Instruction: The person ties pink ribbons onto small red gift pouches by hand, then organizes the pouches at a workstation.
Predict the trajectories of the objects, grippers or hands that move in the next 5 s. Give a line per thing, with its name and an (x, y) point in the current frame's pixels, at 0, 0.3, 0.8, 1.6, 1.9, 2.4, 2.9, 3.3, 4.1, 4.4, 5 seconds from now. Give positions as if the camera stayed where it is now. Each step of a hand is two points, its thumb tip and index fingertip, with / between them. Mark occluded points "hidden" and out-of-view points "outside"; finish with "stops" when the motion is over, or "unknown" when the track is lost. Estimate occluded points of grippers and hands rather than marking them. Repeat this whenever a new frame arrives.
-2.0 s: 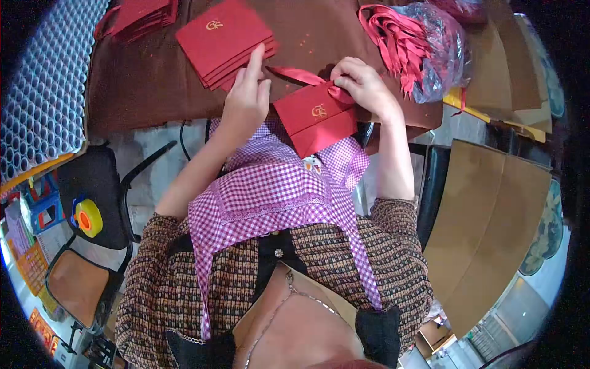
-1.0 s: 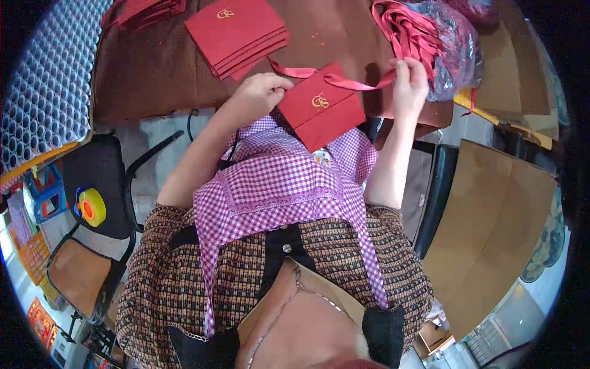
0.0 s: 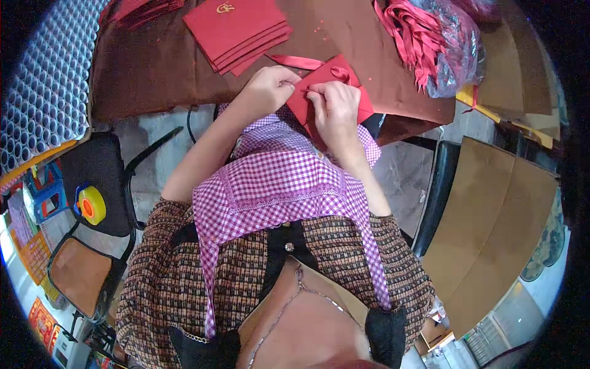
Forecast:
red gift pouch with gold logo: (324, 98) (325, 99) (333, 92) (327, 96) (321, 107) (323, 108) (340, 118) (335, 118) (331, 120) (325, 116) (331, 117)
pink satin ribbon: (339, 73) (339, 74) (338, 74) (331, 65) (317, 68) (320, 70) (337, 119) (336, 125) (359, 77) (353, 78) (354, 84)
left hand: (289, 86)/(295, 81) (292, 89)/(295, 82) (296, 89)/(297, 82) (298, 84)/(303, 76) (303, 93)/(308, 83) (311, 94)/(313, 86) (314, 110)/(319, 106) (322, 101)/(328, 78) (314, 100)/(320, 94) (306, 95)/(315, 89) (305, 95)/(315, 85)
right hand: (312, 94)/(315, 90) (312, 94)/(318, 94) (309, 95)/(316, 97) (326, 89)/(327, 74) (327, 86)/(326, 79) (331, 85)/(332, 81) (333, 102)/(328, 96) (340, 102)/(337, 96) (383, 55)/(379, 56) (379, 65)/(374, 74) (380, 54)/(373, 59)

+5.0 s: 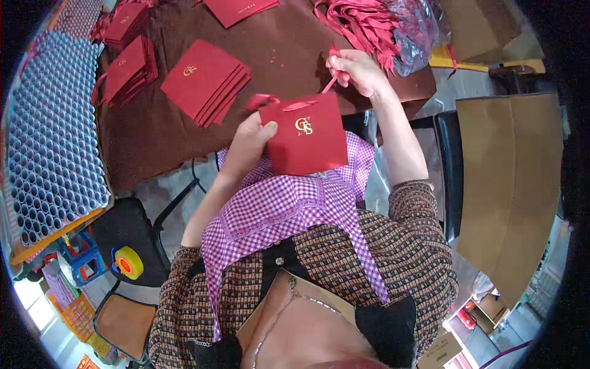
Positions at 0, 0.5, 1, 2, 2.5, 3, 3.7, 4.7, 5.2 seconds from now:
red gift pouch with gold logo: (305, 135) (308, 138) (306, 134) (297, 137) (296, 138) (299, 132) (313, 102) (299, 107) (298, 112)
pink satin ribbon: (318, 96) (293, 85) (292, 84) (291, 105) (283, 103) (279, 89) (274, 64) (271, 68) (268, 72)
left hand: (274, 124)/(283, 111) (288, 123)/(294, 113) (284, 121)/(288, 109) (275, 112)/(282, 103) (280, 114)/(287, 106) (274, 106)/(280, 88) (274, 103)/(265, 95) stops
right hand: (329, 59)/(327, 66) (296, 97)/(300, 98) (288, 77)/(294, 84) (306, 110)/(310, 103) (299, 108)/(303, 99) (295, 95)/(299, 74) (335, 111)/(329, 102) (398, 45)/(396, 35) (319, 88)/(309, 84)

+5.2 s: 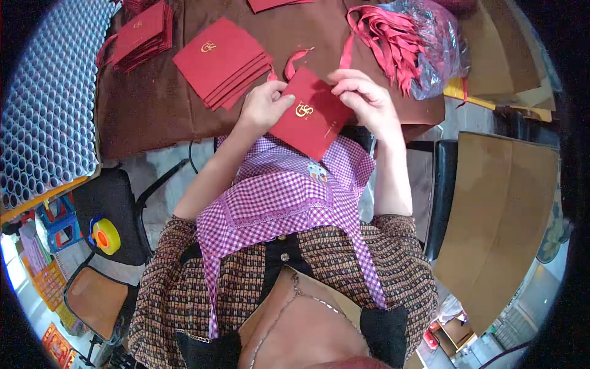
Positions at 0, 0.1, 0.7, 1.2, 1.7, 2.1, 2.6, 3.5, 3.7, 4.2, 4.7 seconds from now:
red gift pouch with gold logo: (311, 113) (310, 114) (307, 119) (306, 120) (304, 122) (307, 124) (313, 130) (314, 132) (316, 130) (318, 129) (319, 126)
pink satin ribbon: (290, 67) (292, 68) (288, 71) (290, 72) (291, 75) (289, 77) (295, 79) (307, 82) stops
pink satin ribbon: (348, 48) (347, 50) (350, 61) (345, 63) (342, 64) (344, 69) (343, 69) (309, 100) (307, 99) (313, 98) (323, 95)
left hand: (289, 99)/(285, 91) (290, 97)/(287, 91) (291, 98)/(287, 86) (296, 103)/(293, 91) (297, 105)/(293, 92) (296, 109)/(296, 92) (299, 112)/(302, 98) (261, 88)/(264, 86) (248, 89)/(251, 87) (289, 127)/(285, 117) (291, 120)/(287, 113)
right hand: (342, 97)/(334, 90) (333, 91)/(323, 79) (314, 91)/(314, 87) (312, 92)/(314, 88) (309, 95)/(309, 90) (310, 96)/(314, 90) (320, 90)/(313, 82) (328, 95)/(326, 92) (329, 95)/(327, 91) (328, 89)/(320, 79) (353, 61)/(364, 64)

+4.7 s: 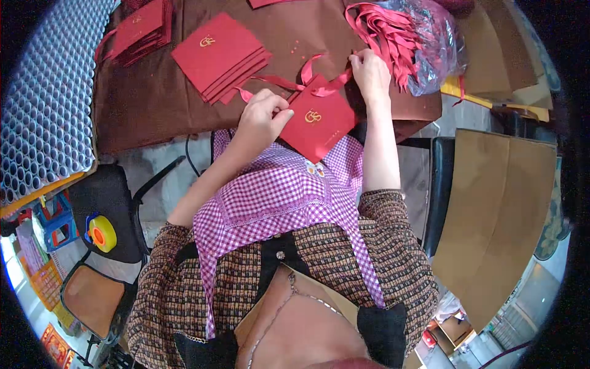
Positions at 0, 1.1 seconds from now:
right hand: (351, 57)/(362, 60) (298, 124)/(304, 122)

